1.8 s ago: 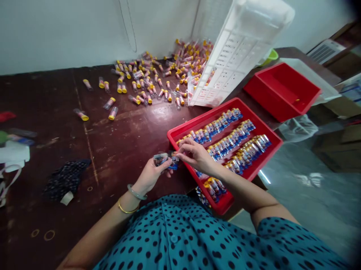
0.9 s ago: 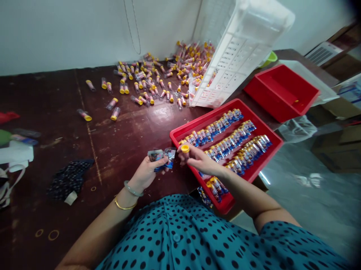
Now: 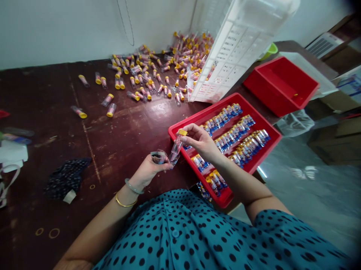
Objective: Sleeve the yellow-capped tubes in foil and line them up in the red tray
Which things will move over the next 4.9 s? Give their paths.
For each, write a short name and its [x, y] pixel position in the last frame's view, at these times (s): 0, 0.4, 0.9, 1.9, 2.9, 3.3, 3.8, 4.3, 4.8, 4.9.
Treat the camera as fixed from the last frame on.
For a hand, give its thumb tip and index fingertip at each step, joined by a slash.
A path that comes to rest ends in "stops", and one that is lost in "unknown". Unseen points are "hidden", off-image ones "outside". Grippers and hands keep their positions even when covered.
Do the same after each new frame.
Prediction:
stack of blue foil sleeves: [159, 157] [169, 157] [176, 155] [156, 156] [94, 166] [82, 161] [134, 159] [164, 158] [187, 158] [190, 158]
yellow-capped tube: [179, 143] [180, 156] [186, 156] [192, 132] hidden hidden hidden hidden hidden hidden
yellow-capped tube: [107, 100] [107, 100] [107, 100] [107, 100] [98, 100] [98, 101] [149, 151] [194, 144] [204, 156] [207, 158]
yellow-capped tube: [111, 110] [111, 110] [111, 110] [111, 110] [103, 108] [98, 105] [154, 148] [211, 139] [218, 157] [220, 160]
left hand: [173, 166]/[167, 162] [180, 159]/[181, 158] [186, 155]/[186, 154] [165, 152]/[167, 151] [102, 159]/[109, 159] [93, 153]/[98, 154] [146, 158]/[146, 158] [178, 164]/[172, 161] [199, 160]/[197, 158] [201, 160]/[199, 159]
right hand: [182, 139]/[184, 135] [183, 153]/[183, 150] [186, 155]/[186, 152] [185, 133]/[186, 131] [103, 108]/[102, 108] [105, 112]/[100, 110] [146, 153]/[151, 155] [198, 137]/[193, 135] [200, 158]/[199, 151] [202, 161]/[201, 153]

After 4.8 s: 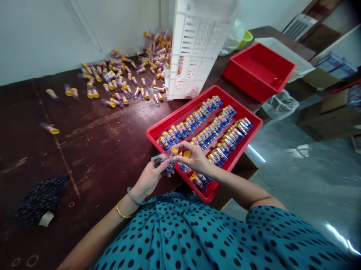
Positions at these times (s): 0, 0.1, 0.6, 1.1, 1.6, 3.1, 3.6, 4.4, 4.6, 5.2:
stack of blue foil sleeves: [160, 161] [163, 160] [172, 159] [173, 153] [171, 155] [128, 165] [130, 165] [144, 165] [145, 164] [121, 168]
yellow-capped tube: [173, 157] [177, 158] [189, 155] [249, 111] [243, 124] hidden hidden hidden hidden hidden
yellow-capped tube: [187, 155] [190, 158] [201, 155] hidden hidden [127, 150] [128, 153] [148, 164] [166, 142] hidden
left hand: [171, 161]/[172, 159] [174, 161]/[174, 159] [182, 157]/[182, 155] [182, 151]/[180, 149] [181, 154]/[179, 152] [145, 167]/[140, 166] [145, 169]/[141, 167] [154, 166]/[158, 162] [153, 161]/[158, 158] [130, 163]/[134, 165]
right hand: [173, 159]/[173, 152] [175, 162]/[176, 153] [185, 157]/[184, 152] [239, 113]/[238, 111] [241, 127]/[241, 125] [145, 141]/[144, 133] [146, 141]/[146, 135] [154, 167]/[157, 160] [172, 140]/[172, 132] [151, 112]/[151, 112]

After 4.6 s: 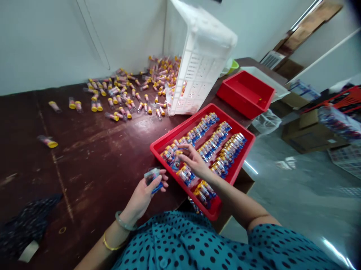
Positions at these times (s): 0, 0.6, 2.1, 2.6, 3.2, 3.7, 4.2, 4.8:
stack of blue foil sleeves: [154, 179] [129, 184] [102, 206] [112, 197] [121, 190] [131, 184] [140, 180] [152, 170]
yellow-capped tube: [112, 117] [112, 117] [120, 187] [129, 175] [136, 168] [144, 176] [151, 178] [181, 141]
left hand: [162, 176]/[166, 173] [139, 178]/[141, 180] [117, 200]/[118, 203] [131, 196]/[125, 196] [138, 194]/[132, 191] [142, 182]/[144, 178] [151, 178]/[153, 173] [160, 168]/[161, 168]
right hand: [180, 154]/[179, 147] [158, 127]/[157, 126] [117, 192]/[122, 189] [130, 169]/[127, 162] [136, 162]/[144, 156] [144, 177]/[145, 170] [151, 182]/[151, 176] [178, 139]/[177, 133]

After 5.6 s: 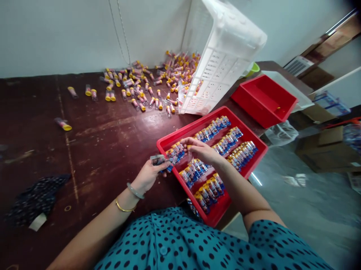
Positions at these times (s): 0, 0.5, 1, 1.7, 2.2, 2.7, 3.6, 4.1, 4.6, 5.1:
stack of blue foil sleeves: [159, 160] [161, 163] [154, 163] [161, 164] [165, 165] [163, 162] [101, 172] [78, 172] [82, 172] [118, 171]
yellow-capped tube: [189, 153] [177, 158] [183, 147] [174, 158] [176, 164] [202, 136] hidden hidden hidden hidden
yellow-capped tube: [63, 124] [63, 124] [63, 124] [63, 124] [63, 124] [63, 124] [63, 124] [134, 106] [137, 125] [148, 151]
left hand: [172, 163]/[169, 162] [173, 165]/[173, 163] [169, 166]/[165, 168] [172, 165]/[173, 165] [176, 165]/[177, 162] [172, 162]/[174, 158] [110, 167]/[115, 169] [89, 166]/[96, 168] [90, 168]/[98, 170] [135, 173]/[128, 174]
right hand: [185, 148]/[182, 145] [172, 162]/[177, 165] [187, 142]/[184, 138] [175, 156]/[178, 153] [177, 166]/[177, 159] [197, 140]/[197, 130] [72, 131]/[74, 127] [126, 101]/[129, 101] [133, 126]/[130, 123] [141, 145]/[142, 142]

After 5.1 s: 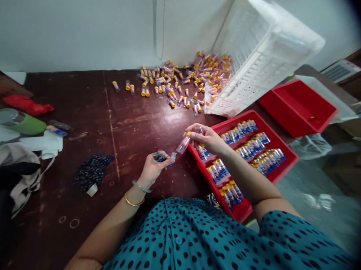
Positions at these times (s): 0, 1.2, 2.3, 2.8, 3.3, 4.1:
stack of blue foil sleeves: [161, 157] [199, 158] [203, 154] [215, 153] [212, 155] [212, 155]
yellow-capped tube: [184, 143] [202, 161] [235, 134] hidden hidden hidden
yellow-capped tube: [199, 131] [219, 158] hidden [236, 159] [249, 146] [240, 145]
left hand: [175, 160]/[168, 160] [213, 161]/[209, 157] [213, 156]/[209, 155] [229, 157]/[221, 156] [227, 164]/[217, 160] [225, 161]/[217, 162]
right hand: [188, 136]/[185, 134] [211, 163]/[210, 160] [233, 131]/[228, 131] [228, 157]/[227, 157] [252, 148]/[249, 143] [242, 146]/[239, 147]

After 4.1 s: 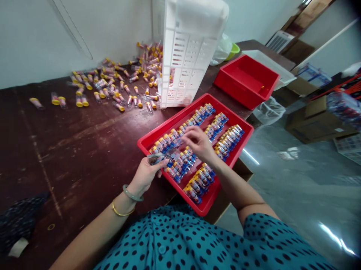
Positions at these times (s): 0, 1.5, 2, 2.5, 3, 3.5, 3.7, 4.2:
stack of blue foil sleeves: [156, 159] [162, 159] [137, 160] [98, 160] [110, 165] [121, 163] [125, 164] [124, 161]
yellow-capped tube: [182, 140] [175, 156] [180, 125] hidden hidden hidden hidden hidden
yellow-capped tube: hidden hidden hidden hidden [184, 111] [189, 143] [194, 133] [163, 141]
left hand: [170, 161]/[165, 164] [173, 160]/[173, 156] [147, 158]/[150, 157] [108, 155]/[114, 154] [119, 161]/[122, 160] [132, 160]/[134, 158] [135, 160]/[137, 159] [139, 158]/[137, 157]
right hand: [183, 140]/[182, 142] [178, 151]/[177, 147] [175, 120]/[173, 117] [124, 100]/[128, 98] [179, 118]/[173, 116] [192, 144]/[186, 141] [190, 138]/[186, 131] [151, 147]/[150, 143]

